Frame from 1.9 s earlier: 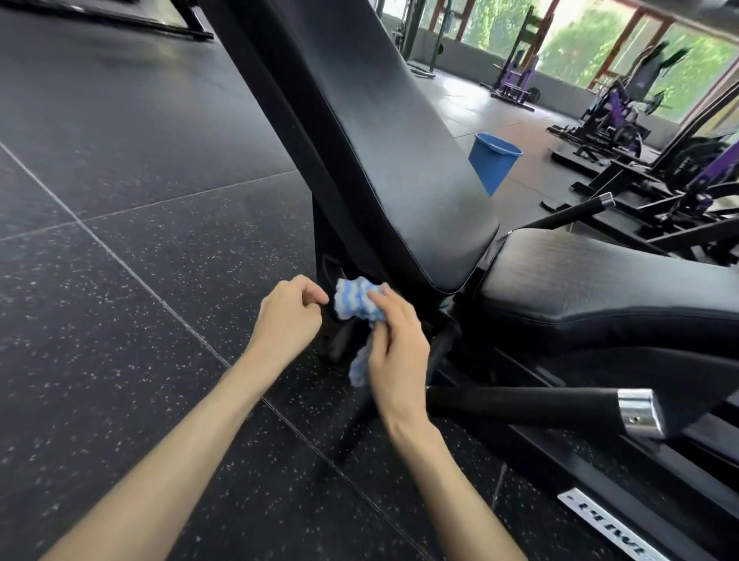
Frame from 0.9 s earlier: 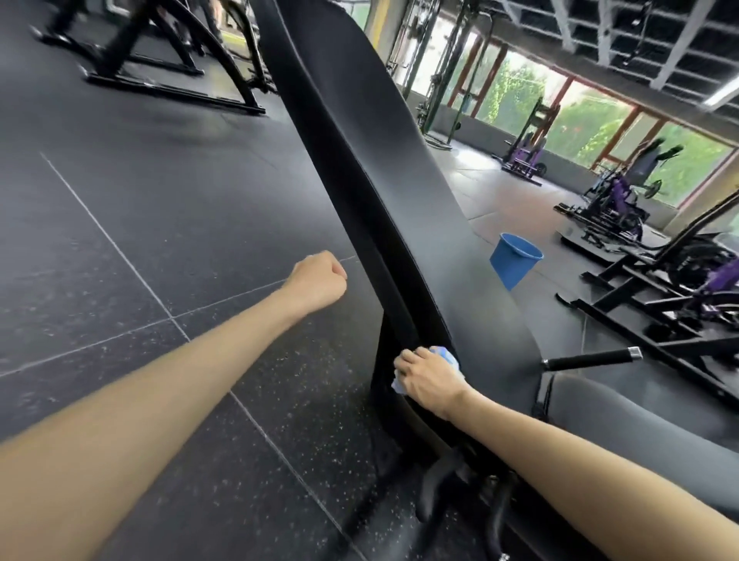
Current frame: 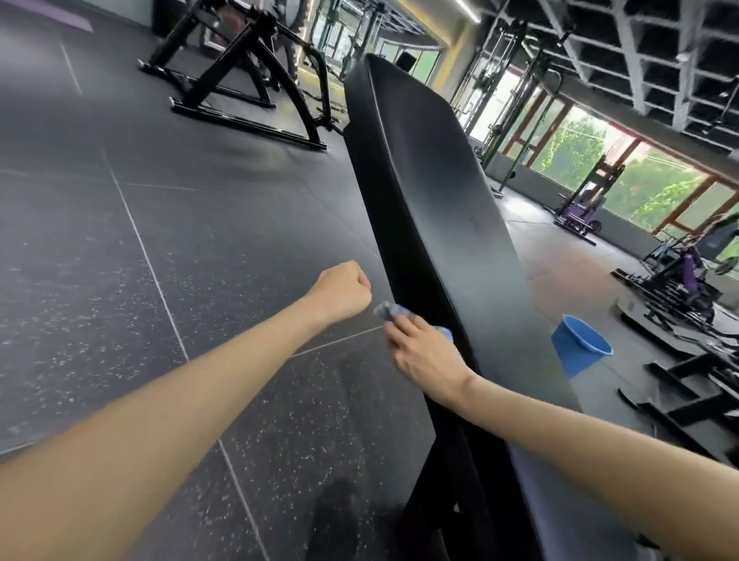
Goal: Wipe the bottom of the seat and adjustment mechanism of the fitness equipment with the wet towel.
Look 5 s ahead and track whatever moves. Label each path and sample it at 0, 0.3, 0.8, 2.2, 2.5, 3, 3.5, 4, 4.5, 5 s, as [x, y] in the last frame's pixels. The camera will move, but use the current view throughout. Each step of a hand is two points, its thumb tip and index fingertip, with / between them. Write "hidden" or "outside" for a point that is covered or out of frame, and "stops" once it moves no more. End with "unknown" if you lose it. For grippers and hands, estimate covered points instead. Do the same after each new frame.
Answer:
blue and white striped towel: [406, 317] [373, 178] hidden [397, 253] [372, 175] [352, 117] [356, 114] [375, 127] [407, 188] [440, 250]
left hand: [351, 293]/[368, 291] [305, 226]/[314, 217] [306, 255]/[323, 253] [302, 193]/[335, 192] [316, 100]/[339, 102] [269, 71]/[289, 78] [321, 86]/[337, 94] [382, 126]/[394, 134] unknown
right hand: [399, 369]/[394, 350] [338, 173]/[338, 167] unknown

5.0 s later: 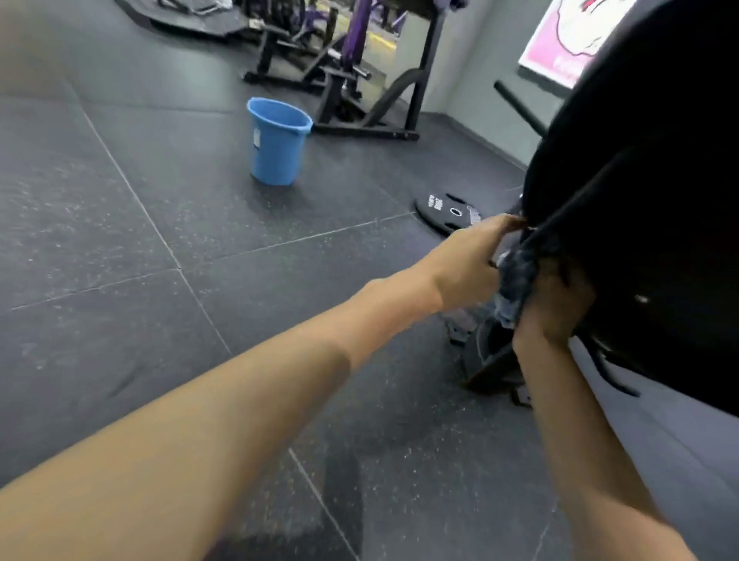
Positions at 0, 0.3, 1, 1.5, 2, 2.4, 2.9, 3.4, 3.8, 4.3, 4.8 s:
blue and white striped towel: [516, 278] [488, 288] [477, 274] [532, 263] [681, 238] outside [583, 429] [555, 426] [601, 341] outside [737, 384]
left hand: [490, 270]/[516, 226] [537, 238]/[525, 233] [542, 224]/[540, 218] [509, 271]/[539, 250] [526, 308]/[541, 281] [573, 290]/[595, 275] [596, 342]/[578, 358] [618, 412]/[609, 330] [611, 306]/[581, 297] outside outside
right hand: [542, 250]/[540, 241] [512, 256]/[502, 249] [518, 266]/[532, 250] [562, 268]/[582, 221] [653, 279]/[653, 247] outside [676, 331]/[662, 309] [595, 386]/[611, 390] [678, 408]/[658, 386] outside [712, 454]/[694, 441]

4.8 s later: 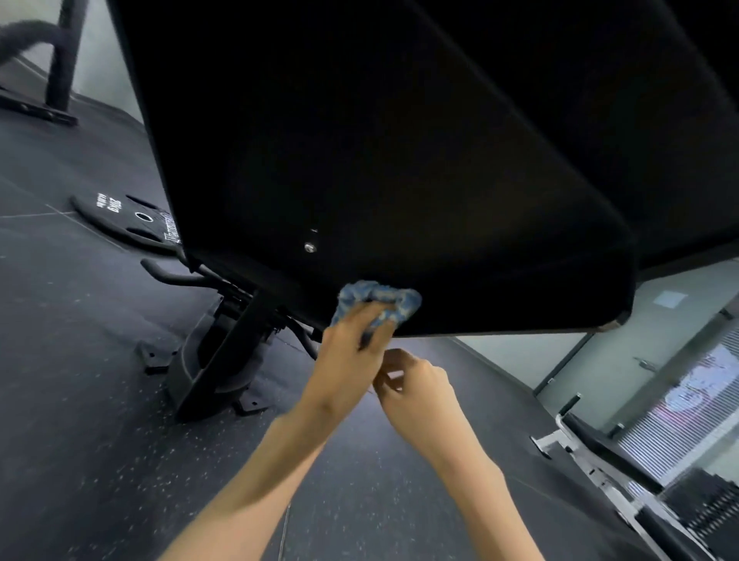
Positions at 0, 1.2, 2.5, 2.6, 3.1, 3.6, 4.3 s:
blue and white striped towel: [379, 304] [335, 129] [278, 250] [261, 225] [325, 233] [332, 283] [294, 307]
left hand: [388, 318]/[398, 317] [385, 210]/[398, 148] [90, 247]/[155, 267] [80, 243]/[145, 263] [109, 247]/[175, 268] [82, 267]/[147, 293] outside/[8, 283]
right hand: [375, 370]/[364, 366] [397, 318]/[387, 279] [257, 275]/[227, 244] [233, 248]/[206, 221] [317, 254]/[283, 222] [319, 317]/[295, 283] [299, 352]/[295, 304]

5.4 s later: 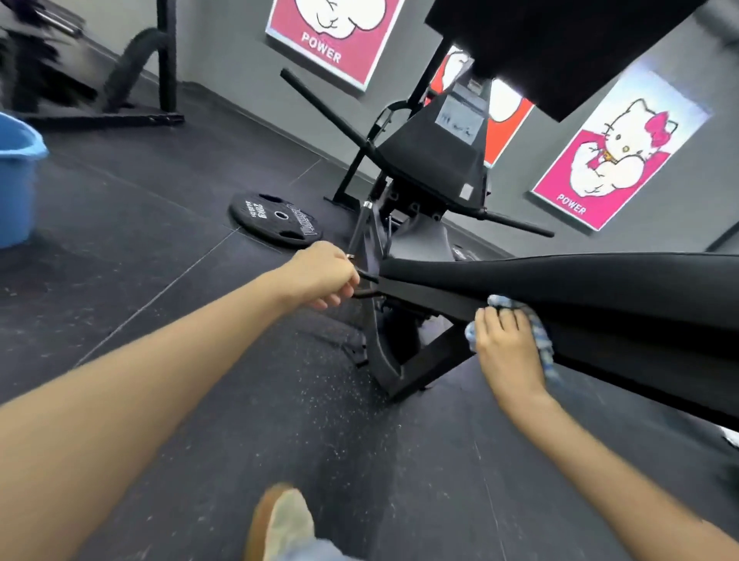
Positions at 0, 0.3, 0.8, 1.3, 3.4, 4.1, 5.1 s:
blue and white striped towel: [520, 326] [431, 299] [358, 286] [360, 259] [395, 243] [377, 234] [372, 224]
left hand: [346, 274]/[358, 285] [257, 266]/[274, 273] [300, 209]/[309, 214] [326, 214]/[331, 220] [364, 229]/[367, 230] [352, 219]/[354, 220] [352, 209]/[355, 212]
right hand: [495, 331]/[498, 329] [409, 315]/[412, 310] [354, 296]/[355, 292] [363, 250]/[358, 248] [385, 249]/[385, 252] [374, 242]/[376, 228] [372, 228]/[371, 219]

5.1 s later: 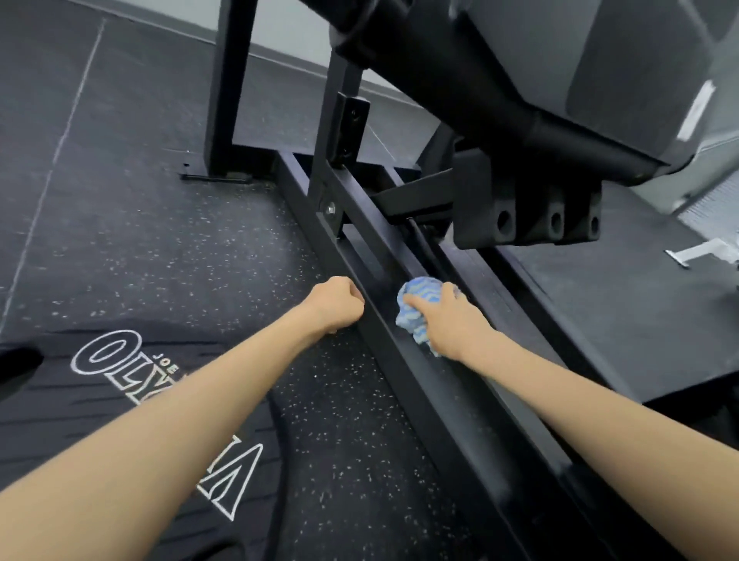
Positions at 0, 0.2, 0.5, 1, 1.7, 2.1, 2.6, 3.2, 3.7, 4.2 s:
blue and white striped towel: [417, 305] [443, 336] [443, 267] [396, 218] [403, 287] [455, 361] [440, 428] [386, 334] [379, 323] outside
left hand: [349, 303]/[362, 304] [395, 293]/[409, 297] [380, 269]/[385, 254] [323, 259]/[335, 253] [302, 281]/[317, 278] [367, 332]/[380, 338] [342, 338]/[355, 335] [281, 320]/[299, 321] [310, 345]/[324, 343] [456, 435]/[471, 443]
right hand: [429, 328]/[404, 284] [460, 363]/[437, 331] [465, 306]/[453, 290] [405, 237]/[388, 210] [437, 324]/[411, 310] [494, 394]/[446, 345] [469, 461]/[432, 397] [398, 391]/[384, 343] [373, 364]/[371, 318] outside

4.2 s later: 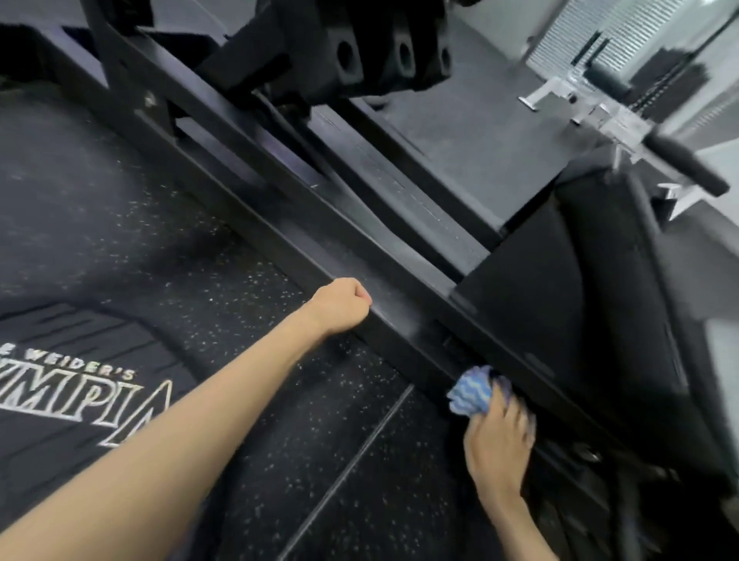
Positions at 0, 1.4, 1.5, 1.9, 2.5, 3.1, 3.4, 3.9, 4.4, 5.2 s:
blue and white striped towel: [476, 391] [430, 285] [413, 274] [404, 276] [472, 334] [345, 198] [283, 158] [301, 84] outside hidden
left hand: [358, 299]/[373, 302] [373, 287]/[385, 283] [366, 284]/[374, 282] [321, 261]/[330, 252] [322, 274]/[331, 262] [198, 253]/[207, 239] [220, 227]/[228, 212] [212, 157]/[223, 136] [133, 38]/outside unknown
right hand: [481, 420]/[496, 393] [426, 314]/[410, 264] [407, 289]/[393, 246] [397, 312]/[380, 264] [469, 363]/[455, 308] [335, 200]/[355, 194] [276, 165]/[258, 139] [282, 141]/[283, 141] outside unknown

